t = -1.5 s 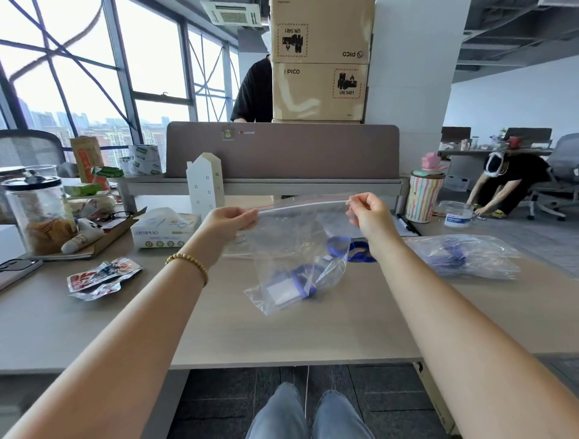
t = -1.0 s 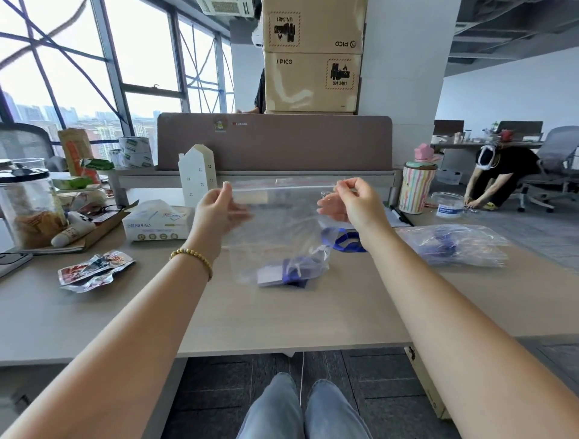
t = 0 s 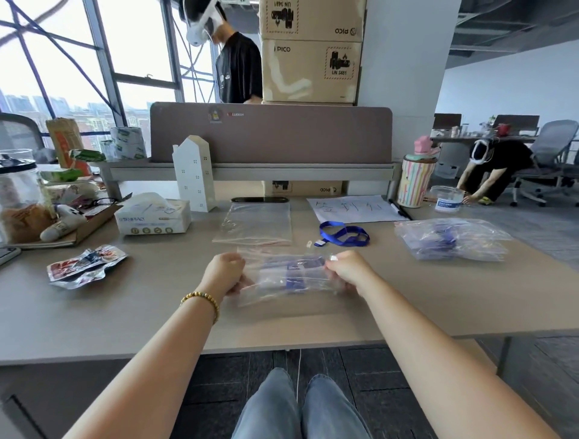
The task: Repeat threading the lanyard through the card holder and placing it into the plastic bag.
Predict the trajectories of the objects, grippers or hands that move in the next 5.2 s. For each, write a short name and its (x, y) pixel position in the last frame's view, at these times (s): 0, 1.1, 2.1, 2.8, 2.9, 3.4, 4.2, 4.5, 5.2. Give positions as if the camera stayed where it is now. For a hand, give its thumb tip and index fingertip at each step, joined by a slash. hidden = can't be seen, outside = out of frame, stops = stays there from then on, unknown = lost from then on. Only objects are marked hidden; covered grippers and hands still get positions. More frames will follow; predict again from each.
clear zip bag with packed badge: (288, 276) (299, 279) (337, 219) (437, 238) (438, 244) (444, 252) (443, 252) (446, 249) (459, 238)
left hand: (242, 259)/(249, 262) (274, 277)/(270, 265) (307, 223)/(307, 235) (405, 189)/(403, 193) (410, 194)/(400, 190) (412, 217)/(410, 200) (433, 211)/(437, 220) (432, 214)/(432, 217) (344, 216)/(340, 222)
right hand: (329, 265)/(328, 273) (318, 257)/(329, 266) (379, 198)/(376, 198) (484, 194)/(486, 201) (485, 200)/(489, 205) (491, 224)/(491, 233) (502, 222)/(487, 221) (507, 216)/(492, 210) (408, 211)/(397, 206)

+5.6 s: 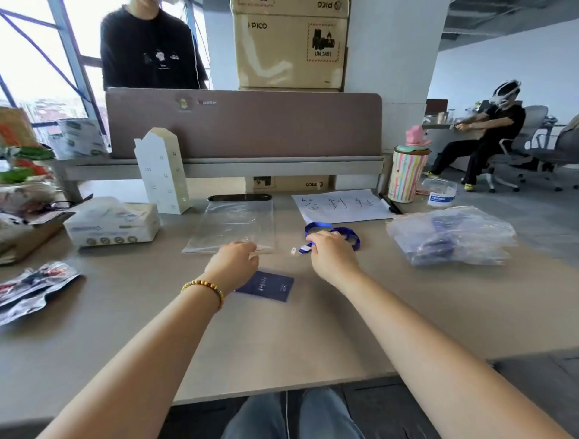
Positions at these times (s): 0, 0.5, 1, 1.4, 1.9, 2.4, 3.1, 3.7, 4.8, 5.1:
card holder with navy card: (267, 286) (270, 277) (268, 269) (274, 261) (271, 264) (270, 268) (265, 265) (272, 255) (252, 247) (255, 245)
blue lanyard: (335, 234) (335, 234) (335, 234) (339, 241) (332, 239) (341, 237) (334, 236) (334, 236) (332, 235) (313, 248)
left hand: (255, 254)/(255, 246) (262, 257)/(258, 255) (273, 280)/(268, 251) (280, 267)/(266, 252) (277, 274)/(263, 249) (276, 279)/(257, 244) (270, 276)/(258, 243) (276, 266)/(259, 232) (241, 242)/(242, 245) (240, 240)/(242, 241)
right hand: (318, 245)/(309, 239) (288, 249)/(291, 249) (301, 249)/(298, 254) (309, 249)/(308, 246) (312, 243)/(308, 254) (308, 237)/(309, 241) (299, 247)/(294, 249) (291, 248)/(290, 249) (314, 256)/(316, 258) (310, 229)/(306, 236)

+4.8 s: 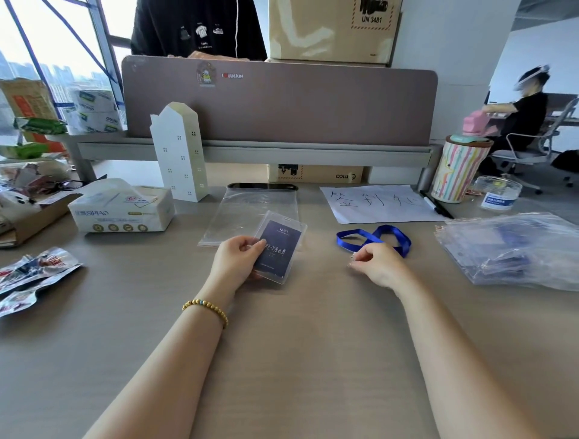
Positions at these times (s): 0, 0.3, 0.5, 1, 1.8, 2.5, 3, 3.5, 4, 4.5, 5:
card holder with navy card: (278, 248) (282, 246) (283, 247) (297, 241) (300, 257) (265, 234) (294, 295) (291, 293) (252, 235) (273, 232) (289, 295)
blue lanyard: (375, 239) (351, 254) (345, 266) (320, 265) (321, 276) (288, 253) (286, 292) (317, 260) (275, 239) (272, 241) (292, 289)
left hand: (264, 240)/(265, 244) (263, 238)/(266, 239) (266, 234)/(270, 231) (294, 244)/(285, 253) (286, 235)/(295, 223) (241, 220)/(243, 212) (288, 256)/(296, 250) (291, 258)/(296, 243) (228, 216)/(227, 205) (252, 219)/(257, 211) (292, 259)/(292, 257)
right hand: (350, 262)/(352, 265) (348, 230)/(342, 238) (348, 225)/(340, 233) (312, 229)/(313, 229) (305, 233)/(310, 246) (295, 266)/(295, 278) (318, 264)/(324, 276) (318, 224)/(316, 233) (291, 258)/(283, 263) (293, 263)/(300, 286) (303, 246)/(307, 259)

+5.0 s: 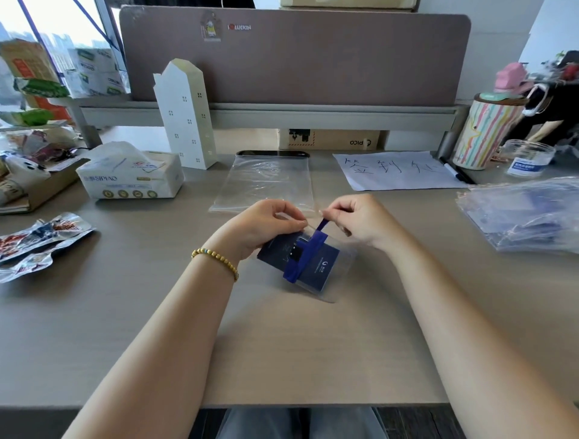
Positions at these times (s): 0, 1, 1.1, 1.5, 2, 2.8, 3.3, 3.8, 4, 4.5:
card holder with navy card: (303, 260) (292, 200) (295, 199) (302, 195) (310, 192) (345, 197) (342, 193) (295, 207) (290, 237) (300, 228)
blue lanyard: (306, 253) (292, 198) (295, 197) (299, 191) (308, 190) (336, 192) (336, 193) (302, 197) (278, 228) (303, 220)
clear zip bag with red seal: (265, 182) (265, 182) (265, 182) (265, 182) (265, 182) (265, 182) (269, 167) (264, 170) (270, 184) (279, 184)
left hand: (306, 223)/(305, 221) (266, 174)/(268, 172) (269, 175)/(273, 172) (272, 183)/(274, 177) (283, 189)/(289, 190) (256, 203)/(249, 189) (252, 207)/(253, 208) (256, 204)/(261, 209) (268, 201)/(270, 201) (278, 210)/(281, 209)
right hand: (317, 210)/(322, 223) (308, 213)/(306, 219) (309, 215)/(310, 222) (311, 203)/(302, 200) (324, 198)/(315, 188) (352, 189)/(350, 198) (351, 190)/(343, 189) (329, 202)/(313, 199) (306, 229)/(291, 228) (324, 224)/(316, 229)

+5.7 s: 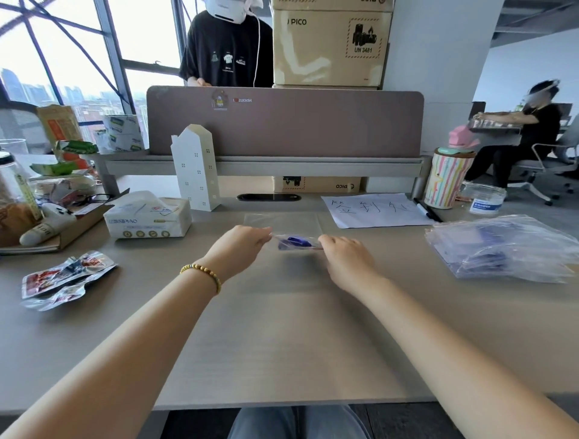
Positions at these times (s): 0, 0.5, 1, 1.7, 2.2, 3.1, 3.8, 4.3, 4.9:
card holder with navy card: (297, 243) (293, 242) (287, 251) (297, 253) (287, 255) (284, 255) (295, 265) stops
blue lanyard: (296, 242) (279, 242) (275, 251) (282, 256) (277, 255) (271, 254) (285, 262) (290, 263) (284, 265)
clear zip bag with red seal: (285, 237) (279, 203) (276, 199) (284, 205) (275, 203) (276, 203) (282, 222) (289, 226) (279, 242)
left hand: (265, 231)/(269, 231) (252, 155)/(255, 168) (255, 148)/(257, 154) (267, 153)/(266, 168) (259, 152)/(265, 156) (254, 156)/(257, 167) (268, 166)/(278, 145) (312, 173)/(316, 173) (312, 181)/(317, 182)
right hand: (336, 253)/(322, 239) (326, 155)/(322, 160) (319, 159)/(318, 156) (362, 169)/(350, 167) (328, 176)/(329, 186) (333, 177)/(328, 183) (332, 172)/(321, 187) (321, 179)/(313, 191) (316, 186)/(317, 194)

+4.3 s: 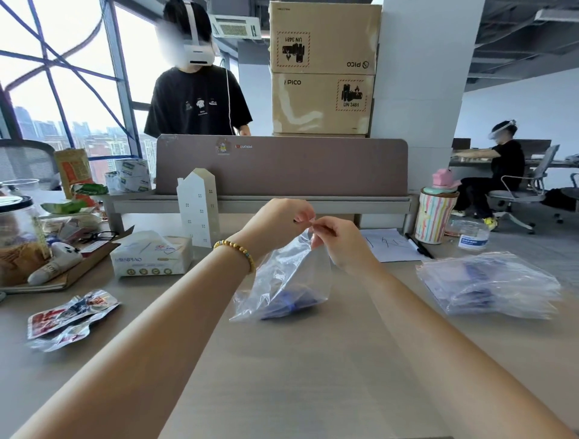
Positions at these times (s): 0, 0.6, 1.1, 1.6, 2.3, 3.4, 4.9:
clear zip bag with red seal: (285, 276) (277, 290) (281, 302) (287, 311) (282, 302) (280, 296) (274, 271)
left hand: (307, 218)/(310, 217) (306, 225)/(311, 226) (316, 236)/(308, 232) (295, 236)/(299, 242) (306, 230)/(304, 239) (299, 223)/(298, 240) (315, 216)/(305, 219)
right hand: (314, 224)/(308, 234) (310, 230)/(310, 238) (309, 240)/(310, 248) (309, 246)/(309, 251) (311, 240)/(313, 246) (310, 236)/(311, 244) (308, 212)/(310, 218)

